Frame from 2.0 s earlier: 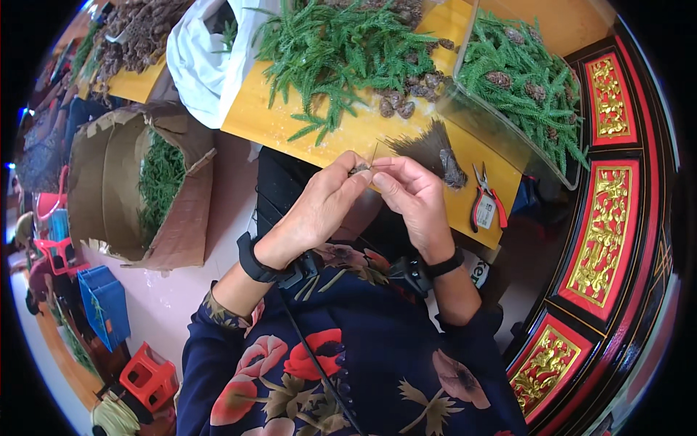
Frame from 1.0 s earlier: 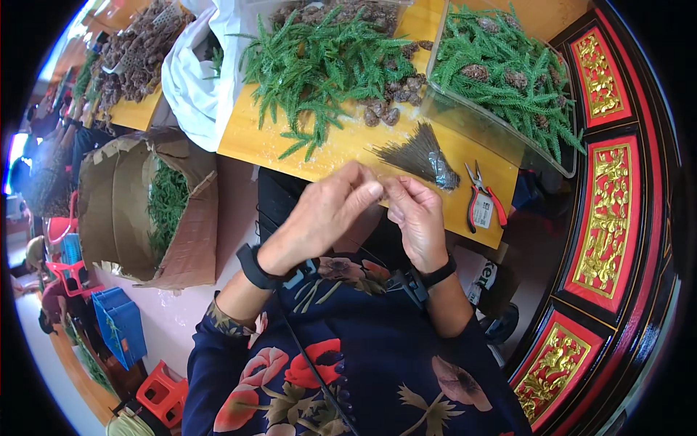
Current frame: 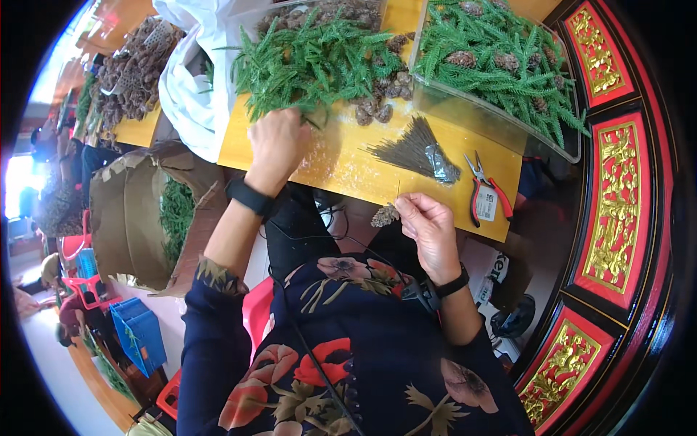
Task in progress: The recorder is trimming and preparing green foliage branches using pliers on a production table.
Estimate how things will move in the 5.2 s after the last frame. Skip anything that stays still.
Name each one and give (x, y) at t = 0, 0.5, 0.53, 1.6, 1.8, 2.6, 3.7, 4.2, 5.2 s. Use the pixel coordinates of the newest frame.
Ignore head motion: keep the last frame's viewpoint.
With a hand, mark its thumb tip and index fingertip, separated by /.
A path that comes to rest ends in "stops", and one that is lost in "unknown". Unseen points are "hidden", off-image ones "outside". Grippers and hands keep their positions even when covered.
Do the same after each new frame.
small brown pine cone with wire: (384, 216) (376, 209) (375, 208) (347, 201) (341, 198) (364, 194) (367, 192) (364, 195) (375, 188)
green artificial pine sprig: (305, 114) (298, 145) (299, 149) (309, 155) (312, 150) (353, 154) (346, 164) stops
left hand: (303, 125)/(292, 125) (286, 148)/(295, 135) (286, 149)/(295, 135) (300, 165)/(306, 150) (297, 163)/(306, 149) (332, 158)/(330, 156) (336, 170)/(333, 162) (336, 170)/(337, 159) (333, 166)/(326, 159)
right hand: (400, 202)/(394, 203) (390, 194)/(385, 193) (390, 193)/(385, 192) (355, 184)/(355, 184) (348, 181)/(349, 183) (372, 175)/(372, 176) (375, 174)/(375, 173) (373, 174)/(374, 171) (379, 172)/(382, 172)

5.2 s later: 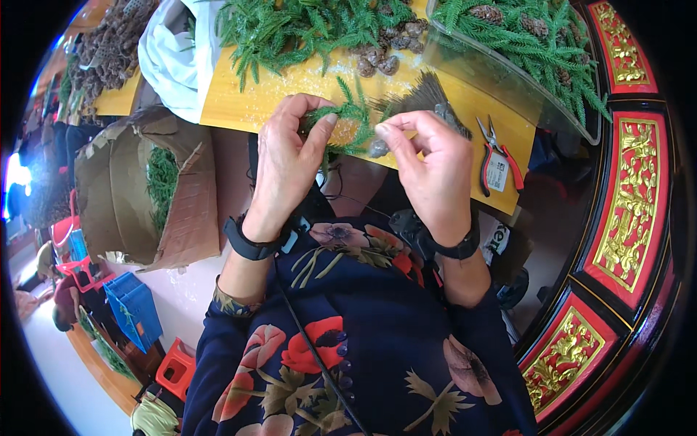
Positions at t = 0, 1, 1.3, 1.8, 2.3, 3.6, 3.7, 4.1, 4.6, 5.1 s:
small brown pine cone with wire: (379, 146) (365, 151) (370, 147) (374, 146) hidden (361, 173) (349, 180) (350, 178) (345, 167) (340, 156)
green artificial pine sprig: (344, 120) (348, 132) (357, 127) (356, 133) (355, 134) (371, 174) (366, 189) (357, 170) (354, 132) (353, 153)
left hand: (330, 120)/(322, 112) (338, 123)/(346, 117) (339, 121)/(349, 114) (366, 136)/(363, 134) (362, 143)/(352, 135) (362, 149)/(368, 144) (354, 152)/(362, 147) (357, 158)/(359, 156) (354, 138)/(353, 135) (342, 130)/(339, 125)
right hand: (386, 127)/(388, 128) (362, 155)/(374, 137) (365, 160)/(377, 136) (372, 160)/(391, 137) (372, 164)/(383, 126) (380, 135)/(375, 126) (381, 141)/(375, 131) (375, 149)/(370, 140) (481, 158)/(512, 131) (488, 164)/(507, 150)

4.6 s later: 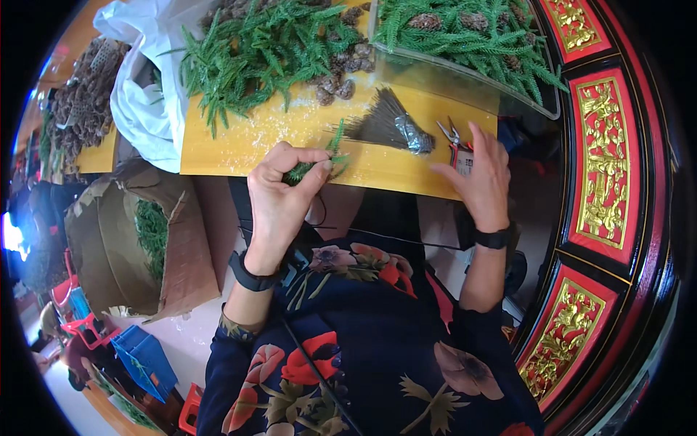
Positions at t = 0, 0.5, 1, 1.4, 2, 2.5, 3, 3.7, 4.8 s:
small brown pine cone with wire: (318, 196) (312, 187) (310, 190) (309, 191) (296, 205) (285, 218) (284, 229) (293, 233) (295, 205)
green artificial pine sprig: (321, 161) (323, 182) (309, 171) (316, 187) (306, 199) (310, 215) (311, 233) (318, 242) (307, 202)
red and black needle-nose pliers: (457, 145) (458, 146) (377, 138) (356, 176) (335, 162) (331, 168) (329, 175) (327, 179) (337, 170)
left hand: (322, 168)/(321, 164) (309, 163)/(306, 159) (314, 172)/(310, 164) (305, 165)/(306, 162) (289, 176)/(292, 173) (290, 193)/(296, 191) (287, 203)/(294, 200) (294, 206)/(315, 184) (295, 179)/(297, 176)
right hand: (446, 159)/(471, 126) (455, 162)/(471, 144) (338, 159)/(355, 146) (334, 181)/(341, 170) (354, 172)/(341, 150) (357, 180)/(333, 157) (354, 181)/(333, 163) (359, 185)/(328, 165) (357, 182)/(350, 161)

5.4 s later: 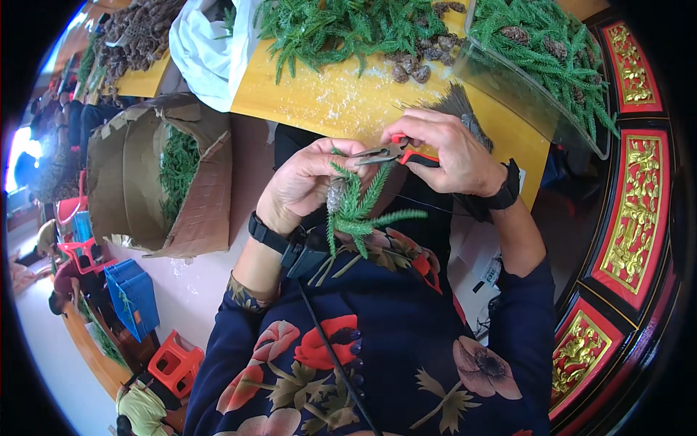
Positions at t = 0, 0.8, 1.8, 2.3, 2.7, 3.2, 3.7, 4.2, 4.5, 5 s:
small brown pine cone with wire: (337, 195) (335, 182) (350, 160) (347, 156) (345, 153) (342, 150) (327, 145) (332, 149) (335, 151) (341, 155)
green artificial pine sprig: (357, 211) (359, 190) (358, 154) (356, 152) (355, 150) (353, 161) (339, 157) (338, 133) (339, 136) (346, 144)
red and black needle-nose pliers: (396, 153) (405, 146) (405, 132) (396, 141) (393, 141) (386, 127) (370, 115) (379, 130) (378, 133) (377, 139)
left hand: (352, 162)/(364, 164) (351, 147)/(355, 144) (358, 128)/(360, 125) (354, 128)/(358, 123) (353, 129)/(351, 126) (344, 125)/(347, 125) (327, 124)/(330, 116) (342, 128)/(323, 93) (342, 131)/(327, 96) (342, 141)/(330, 99)
right hand: (405, 161)/(391, 137) (409, 159)/(402, 135) (403, 154)/(413, 143) (397, 161)/(407, 153) (393, 158)/(401, 153) (400, 141)/(405, 130) (399, 119)/(394, 100) (396, 153)/(384, 136) (400, 156)/(387, 138) (396, 165)/(394, 151)

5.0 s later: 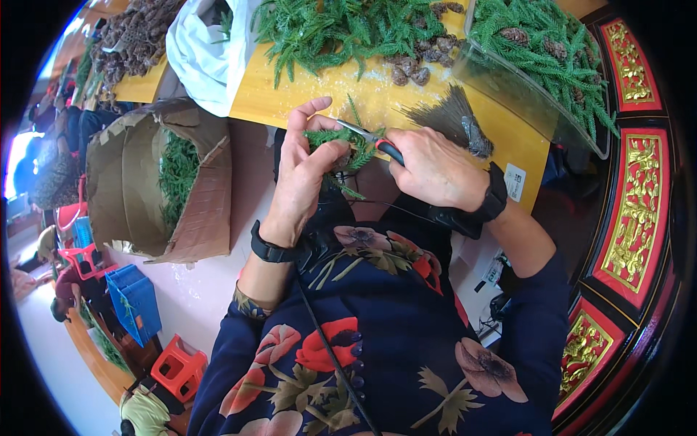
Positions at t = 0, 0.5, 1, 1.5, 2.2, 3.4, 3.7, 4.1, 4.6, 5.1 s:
small brown pine cone with wire: (342, 159) (345, 150) (347, 141) (357, 139) (282, 58) hidden hidden hidden hidden hidden
green artificial pine sprig: (346, 148) (350, 149) (340, 140) (351, 138) (300, 52) hidden hidden hidden hidden hidden
red and black needle-nose pliers: (378, 142) (386, 142) (391, 139) (397, 141) (424, 162) (507, 144) (510, 157) stops
left hand: (343, 145)/(330, 102) (345, 148)/(329, 100) (355, 146)/(334, 109) (357, 142)/(355, 129) (259, 61)/(271, 46) (405, 136)/(411, 114) (405, 126)/(406, 119) (409, 123)/(404, 121) (407, 111)/(397, 111) (428, 86)/(422, 81)
right hand: (397, 167)/(395, 153) (404, 167)/(403, 146) (411, 158)/(411, 143) (407, 158)/(410, 146) (412, 176)/(414, 162) (497, 156)/(516, 143) (472, 150)/(477, 135) (444, 137)/(445, 131) (442, 134)/(443, 124) (448, 136)/(448, 130)

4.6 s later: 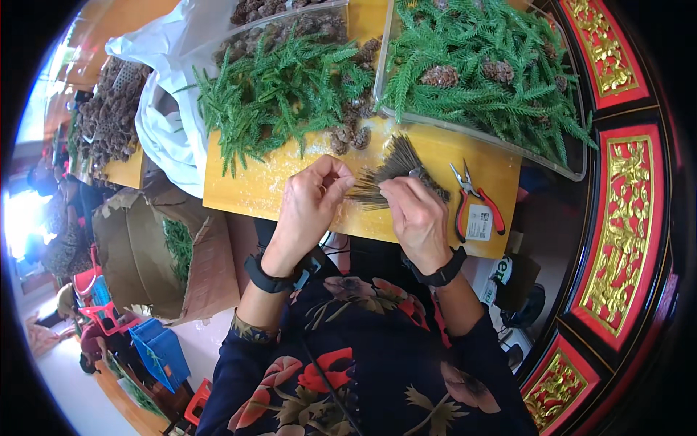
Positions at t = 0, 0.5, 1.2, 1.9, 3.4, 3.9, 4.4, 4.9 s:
small brown pine cone: hidden hidden (347, 154) (303, 214) (261, 225) (255, 233) stops
left hand: (351, 182)/(342, 183) (370, 147)/(363, 142) (337, 176)/(330, 159) (301, 212)/(295, 201) (260, 239)/(242, 206) (260, 248)/(237, 217) (267, 252)/(243, 224) (265, 251)/(244, 222)
right hand: (392, 195)/(390, 186) (399, 195)/(398, 189) (397, 208)/(394, 202) (412, 168)/(413, 168) (299, 245)/(293, 241) (294, 249)/(286, 246) (284, 253)/(277, 249) (283, 257)/(276, 254)

